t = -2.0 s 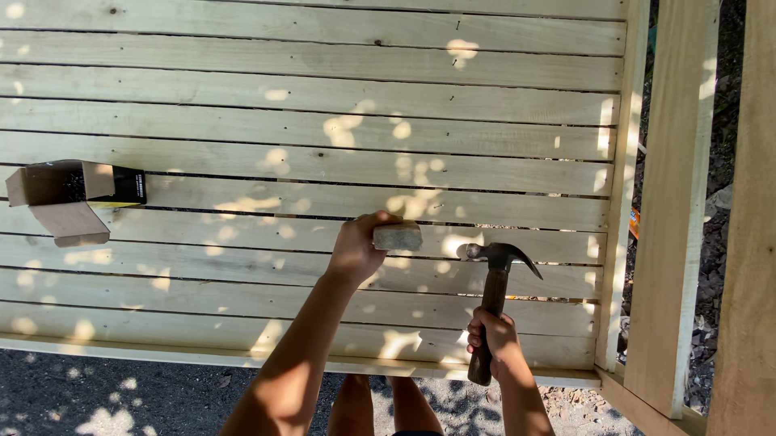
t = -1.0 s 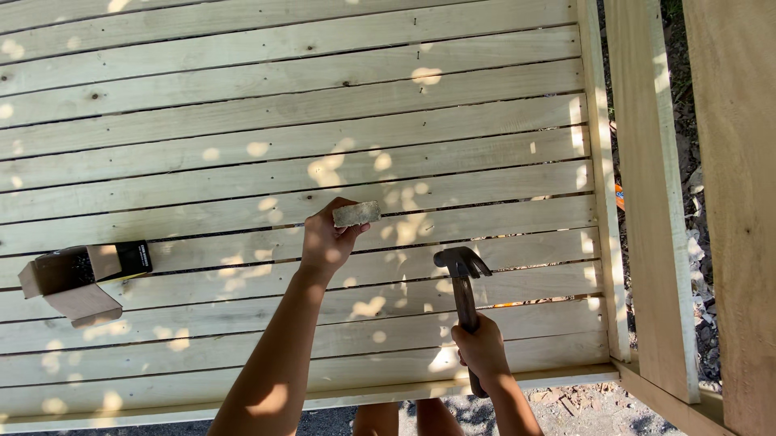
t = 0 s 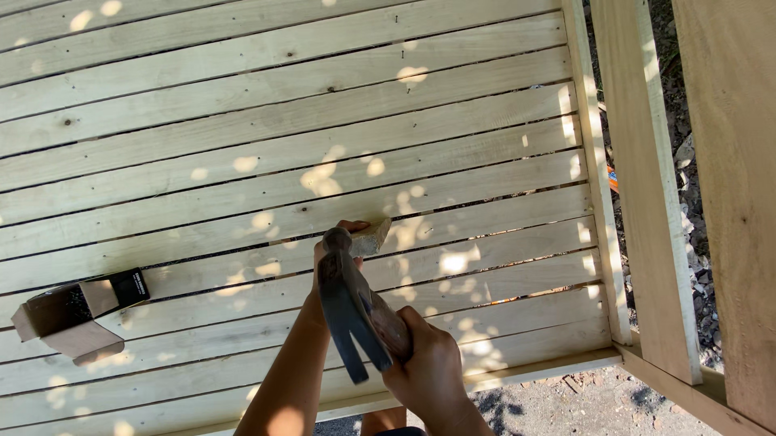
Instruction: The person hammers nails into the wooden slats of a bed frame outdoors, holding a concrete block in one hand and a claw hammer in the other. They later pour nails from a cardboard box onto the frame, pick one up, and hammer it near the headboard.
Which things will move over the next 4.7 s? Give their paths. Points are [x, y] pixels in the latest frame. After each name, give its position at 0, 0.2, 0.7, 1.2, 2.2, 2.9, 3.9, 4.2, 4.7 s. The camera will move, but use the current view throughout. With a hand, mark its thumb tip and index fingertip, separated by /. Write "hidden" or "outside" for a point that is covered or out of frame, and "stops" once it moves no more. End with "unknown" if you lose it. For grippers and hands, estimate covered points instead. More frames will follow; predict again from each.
claw hammer with brown wooden handle: [370, 315] [374, 292] [438, 290] [455, 288] [453, 263] [456, 267] [374, 249] [369, 257] [362, 275]
wedge-shaped block: [370, 239] [373, 234] [364, 236] [360, 230] [363, 227] [348, 192] [358, 197] [357, 201] [351, 202]
left hand: [362, 245]/[367, 219] [364, 236]/[365, 219] [366, 236]/[367, 216] [363, 235]/[366, 217] [371, 235]/[365, 219] [362, 197]/[353, 185] [351, 202]/[350, 182] [343, 212]/[351, 187] [351, 207]/[348, 184]
right hand: [379, 328]/[392, 318] [393, 323]/[401, 317] [429, 312]/[432, 301] [441, 278]/[445, 267] [438, 276]/[441, 281] [438, 283]/[444, 290] [385, 288]/[387, 279] [382, 296]/[389, 286] [374, 288]/[389, 284]

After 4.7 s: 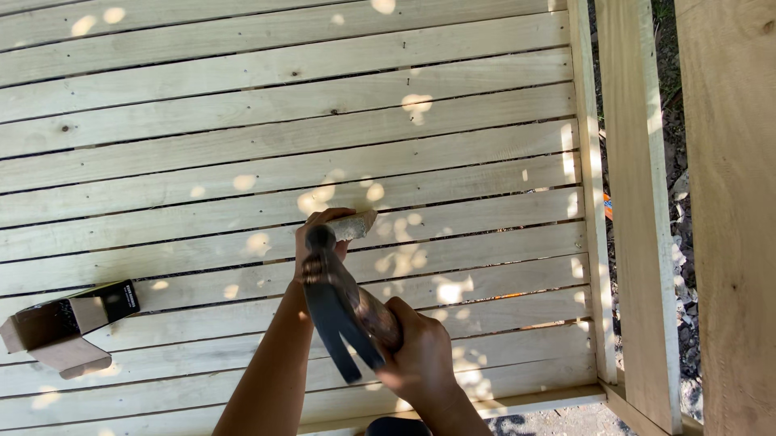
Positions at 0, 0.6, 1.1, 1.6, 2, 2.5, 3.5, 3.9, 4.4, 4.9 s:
claw hammer with brown wooden handle: [358, 311] [424, 297] [455, 233] [470, 227] [447, 245] [446, 265] [442, 213] [365, 223] [332, 251] [452, 242]
wedge-shaped block: [350, 226] [348, 224] [348, 223] [351, 222] [347, 222] [332, 208] [338, 183] [357, 181] [340, 189] [344, 181]
left hand: [350, 231]/[349, 209] [352, 229]/[350, 208] [346, 230]/[351, 208] [349, 230]/[351, 208] [348, 225]/[351, 205] [344, 214]/[343, 199] [349, 186]/[346, 172] stops
right hand: [369, 325]/[385, 321] [423, 333]/[424, 329] [440, 248]/[446, 250] [447, 247]/[454, 247] [432, 260]/[437, 268] [437, 283]/[441, 289] [433, 251]/[438, 256] [374, 266]/[377, 265] [364, 276]/[367, 267] [436, 269]/[441, 276]

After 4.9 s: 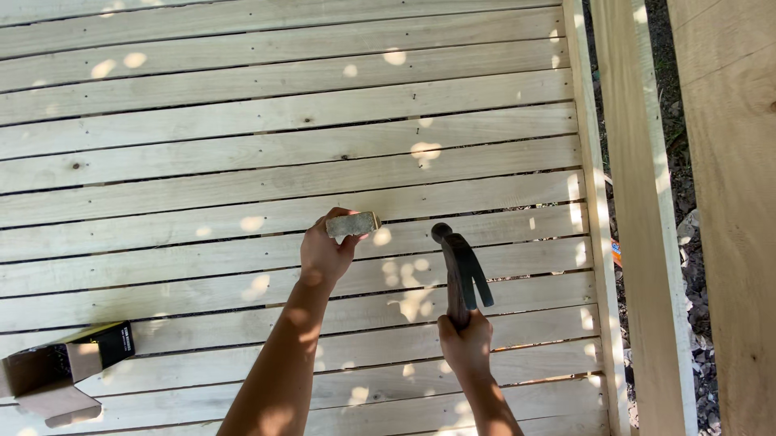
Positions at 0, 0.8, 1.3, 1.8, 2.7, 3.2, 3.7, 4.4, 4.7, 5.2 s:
claw hammer with brown wooden handle: [460, 288] [457, 242] [451, 259] [457, 269] [408, 286] [349, 319] [380, 261] [476, 226] [451, 246] [442, 241]
wedge-shaped block: [353, 224] [356, 214] [351, 220] [350, 222] [343, 200] [352, 208] [343, 207] [348, 199] stops
left hand: [363, 231]/[355, 217] [365, 225]/[354, 213] [361, 229]/[352, 214] [360, 224]/[364, 200] [357, 206]/[353, 188] [350, 216]/[351, 192] [344, 213]/[351, 192] [351, 206]/[351, 187] stops
right hand: [443, 315]/[449, 323] [453, 267]/[457, 269] [438, 278]/[441, 283] [440, 282]/[445, 291] [405, 299]/[411, 299] [363, 321]/[376, 310] [384, 305]/[388, 303] [453, 247]/[458, 248] [441, 269]/[442, 268] [434, 261]/[438, 260]

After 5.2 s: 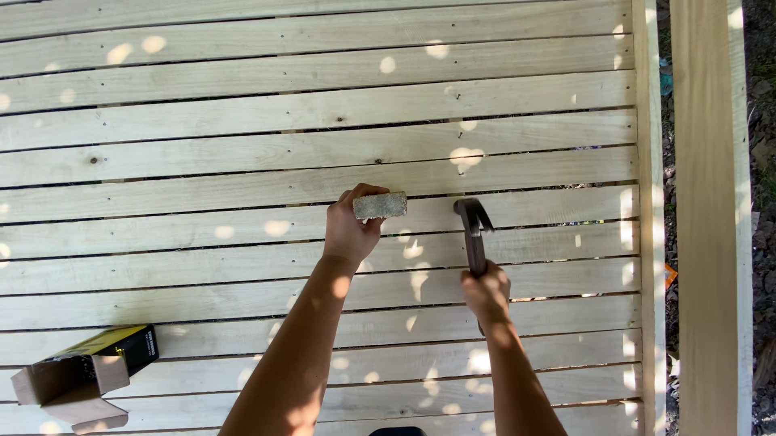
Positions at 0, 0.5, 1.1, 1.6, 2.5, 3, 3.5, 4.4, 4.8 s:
claw hammer with brown wooden handle: [475, 252] [477, 258] [473, 263] [473, 265] [389, 255] [392, 246] [461, 272] [521, 205] [493, 203]
wedge-shaped block: [380, 206] [378, 213] [367, 148] [341, 175] [391, 183] [397, 182] [390, 180] [398, 182] [401, 179]
left hand: [386, 211]/[385, 193] [378, 218]/[382, 196] [383, 162]/[376, 146] [362, 183]/[355, 168] [383, 179]/[390, 162] [390, 186]/[394, 164] [387, 187]/[394, 162] [388, 193]/[399, 164] [393, 187]/[400, 161]
right hand: [465, 272]/[470, 272] [465, 275]/[468, 283] [462, 276]/[465, 283] [461, 277]/[464, 287] [410, 299]/[413, 293] [405, 287]/[410, 284] [447, 306]/[451, 310] [482, 216]/[487, 223] [472, 225]/[475, 226]

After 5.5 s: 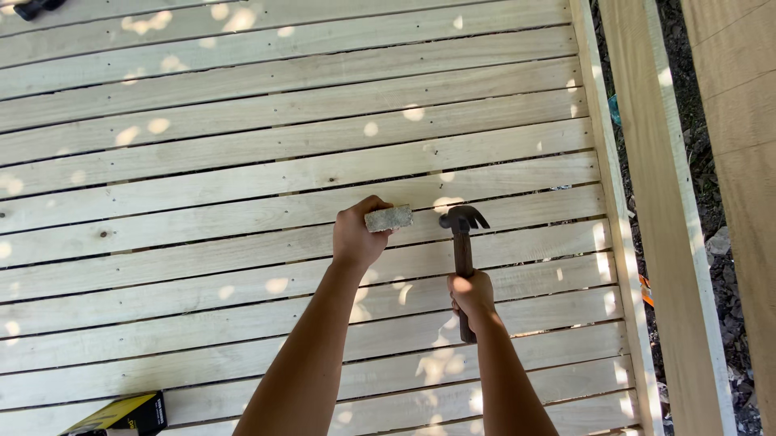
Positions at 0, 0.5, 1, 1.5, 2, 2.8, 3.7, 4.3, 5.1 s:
claw hammer with brown wooden handle: [463, 263] [466, 334] [461, 293] [452, 299] [403, 331] [396, 307] [472, 293] [457, 228] [495, 219]
wedge-shaped block: [388, 218] [366, 235] [368, 227] [384, 236] [390, 242] [393, 238] [391, 240] [396, 239] [399, 236]
left hand: [393, 226]/[390, 210] [376, 234]/[372, 221] [375, 233]/[372, 216] [376, 244]/[385, 220] [381, 251]/[388, 228] [382, 244]/[390, 216] [380, 251]/[390, 224] [383, 243]/[392, 222] [381, 244]/[393, 221]
right hand: [451, 280]/[454, 287] [447, 347]/[453, 352] [445, 296]/[452, 310] [441, 315]/[448, 316] [416, 359]/[425, 337] [415, 349]/[423, 323] [459, 315]/[464, 311] [446, 242]/[451, 241] [458, 218]/[463, 214]

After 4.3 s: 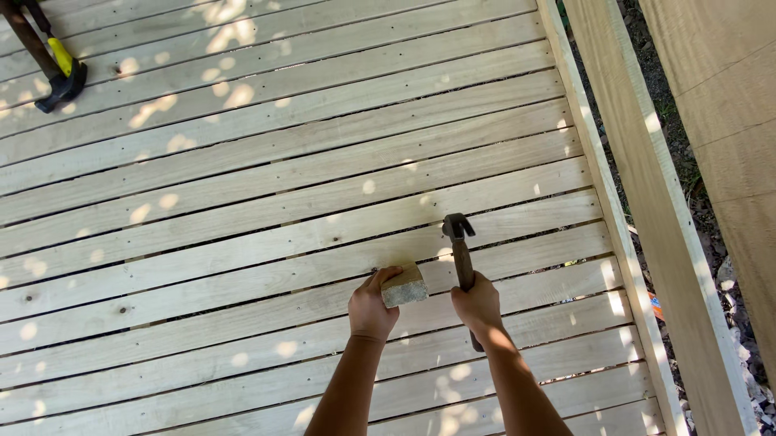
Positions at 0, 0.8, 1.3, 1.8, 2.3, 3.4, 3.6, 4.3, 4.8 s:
claw hammer with brown wooden handle: [463, 269] [500, 261] [484, 275] [487, 265] [485, 269] [497, 263] [494, 253] [361, 246] [373, 244]
wedge-shaped block: [404, 286] [406, 284] [406, 283] [389, 161] [361, 234] [355, 188] [361, 200] [367, 200] [374, 198]
left hand: [391, 290]/[398, 270] [389, 292]/[399, 269] [393, 282]/[400, 265] [400, 185]/[386, 171] [369, 242]/[359, 229] [365, 193]/[357, 183] [373, 208]/[365, 196] [369, 211]/[355, 201] [365, 211]/[360, 204]
right hand: [454, 285]/[459, 282] [463, 263]/[468, 257] [475, 294]/[477, 294] [475, 281]/[477, 283] [475, 286]/[478, 288] [468, 299]/[474, 294] [468, 291]/[473, 290] [372, 286]/[377, 277] [382, 288]/[388, 284]

